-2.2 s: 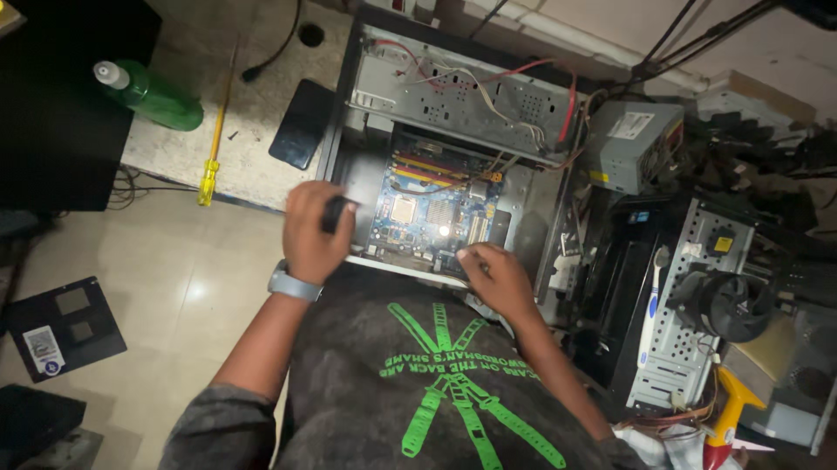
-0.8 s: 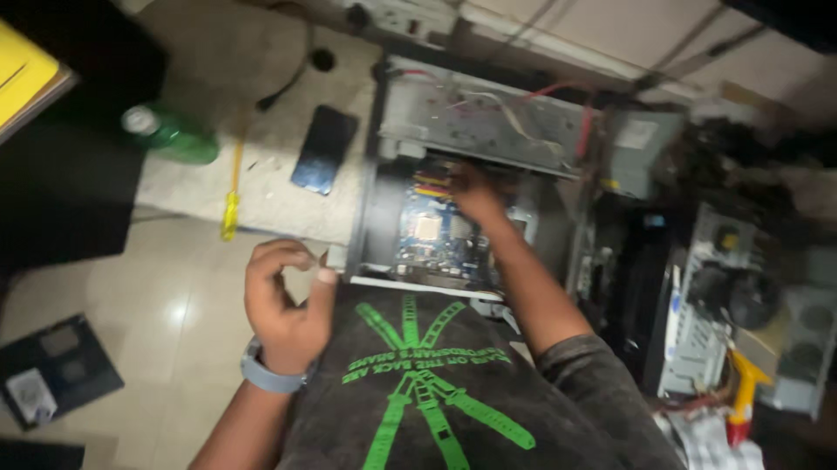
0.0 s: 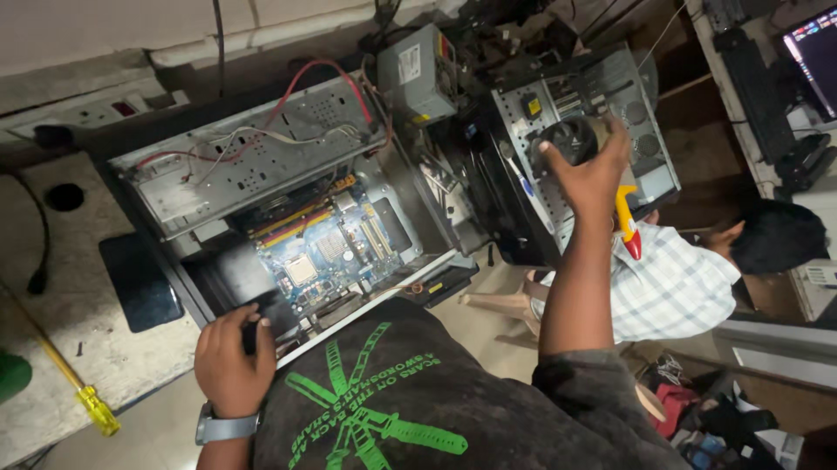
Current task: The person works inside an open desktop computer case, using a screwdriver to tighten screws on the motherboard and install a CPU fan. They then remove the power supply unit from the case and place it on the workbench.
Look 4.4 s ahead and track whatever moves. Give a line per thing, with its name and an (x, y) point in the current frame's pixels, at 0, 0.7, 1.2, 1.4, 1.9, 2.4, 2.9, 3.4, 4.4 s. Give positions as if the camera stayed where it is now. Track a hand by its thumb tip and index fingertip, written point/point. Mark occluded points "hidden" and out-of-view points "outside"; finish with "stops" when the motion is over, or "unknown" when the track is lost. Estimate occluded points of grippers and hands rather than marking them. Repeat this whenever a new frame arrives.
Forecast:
black round CPU cooler fan: (573, 144) (567, 144) (381, 201) (350, 219) (340, 231) (304, 263) (306, 259) (307, 257) (297, 264)
left hand: (262, 322)/(252, 310) (260, 321)/(250, 307) (269, 317)/(257, 303) (271, 315)/(256, 300) (277, 313)/(255, 289) (308, 311)/(265, 266) (291, 309)/(235, 271) (232, 309)/(200, 285) (227, 313)/(197, 287)
right hand: (545, 146)/(606, 112) (579, 158)/(601, 120) (403, 202)/(378, 169) (352, 241)/(352, 177) (332, 246)/(337, 206) (298, 299)/(293, 235) (318, 290)/(287, 229) (320, 287)/(290, 233) (314, 291)/(271, 237)

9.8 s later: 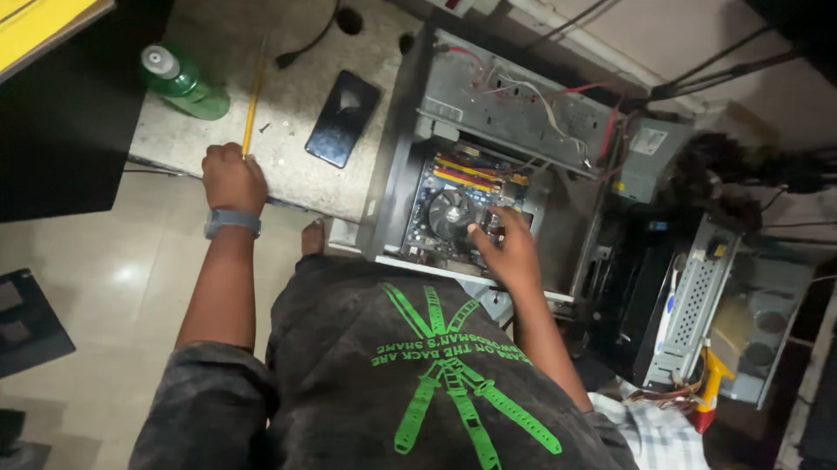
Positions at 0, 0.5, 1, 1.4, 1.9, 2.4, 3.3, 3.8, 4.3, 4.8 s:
long yellow screwdriver: (250, 124) (325, 146) (458, 233) (503, 265) (510, 270) (508, 263) (697, 308) (691, 298) (722, 277) (722, 277)
grey power supply unit with cables: (651, 157) (651, 157) (651, 157) (651, 157) (651, 157) (651, 157) (651, 157) (651, 157) (636, 165) (631, 166)
left hand: (250, 159)/(240, 153) (363, 228)/(361, 214) (482, 272)/(488, 258) (510, 277)/(514, 279) (528, 289)/(531, 289) (532, 285)/(534, 284) (487, 254)/(490, 239) (484, 249)/(486, 234) (490, 240)/(487, 225) (495, 241)/(491, 221)
right hand: (473, 229)/(490, 210) (446, 264)/(444, 231) (505, 304)/(503, 285) (533, 318)/(530, 306) (540, 323)/(537, 313) (542, 318)/(538, 307) (685, 351)/(685, 354) (691, 330)/(706, 340) (659, 153)/(698, 154) (649, 160)/(654, 162)

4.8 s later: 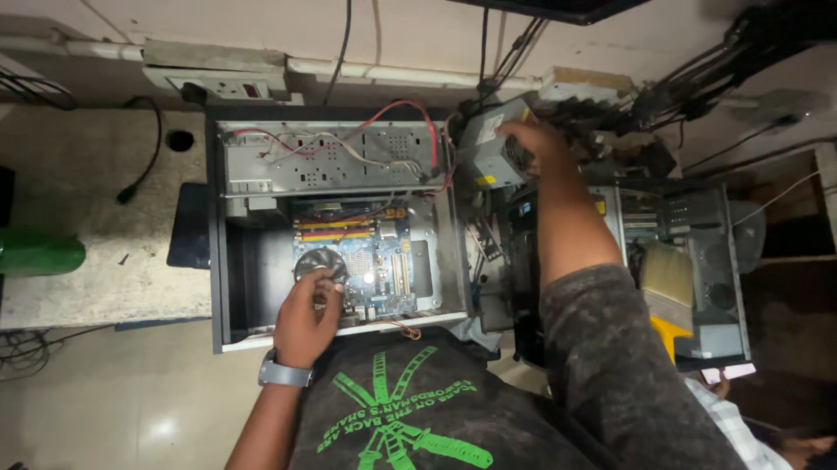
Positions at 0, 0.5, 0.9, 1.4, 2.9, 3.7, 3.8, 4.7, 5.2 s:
grey power supply unit with cables: (500, 144) (531, 125) (546, 110) (584, 154) (267, 324) (154, 339) (155, 338) (190, 334) (185, 376)
left hand: (339, 287)/(328, 270) (340, 288)/(329, 269) (337, 284)/(326, 266) (335, 287)/(327, 268) (73, 444)/(175, 294) (57, 358)/(153, 278) (57, 358)/(152, 276) outside/(95, 317) (30, 437)/(90, 300)
right hand: (502, 133)/(522, 129) (538, 106)/(562, 112) (575, 100)/(579, 83) (623, 176)/(656, 155) (317, 401)/(336, 235) (173, 455)/(194, 312) (182, 448)/(202, 306) (249, 343)/(233, 291) (242, 319)/(181, 355)

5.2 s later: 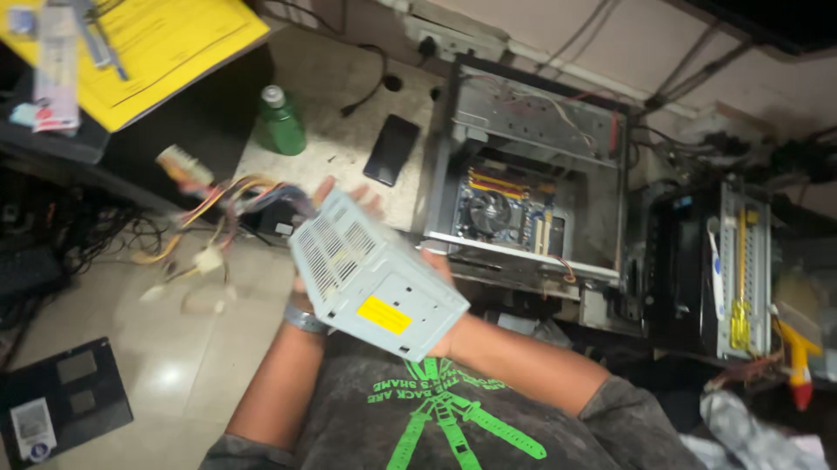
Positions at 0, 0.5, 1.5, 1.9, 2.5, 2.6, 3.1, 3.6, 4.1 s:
grey power supply unit with cables: (373, 277) (403, 268) (507, 233) (498, 213) (476, 225) (475, 225) (472, 220) (467, 227) (455, 232)
left hand: (303, 266)/(334, 186) (356, 280)/(354, 188) (553, 86)/(540, 98) (444, 188)/(442, 169) (426, 270)/(422, 233) (423, 267)/(423, 231) (424, 270)/(425, 238) (442, 279)/(433, 235) (445, 278)/(422, 227)
right hand: (422, 248)/(363, 261) (492, 295)/(470, 228) (557, 255)/(541, 223) (531, 226)/(545, 211) (480, 220)/(533, 176) (478, 216)/(518, 177) (459, 209)/(499, 180) (451, 222)/(483, 188) (441, 215)/(464, 189)

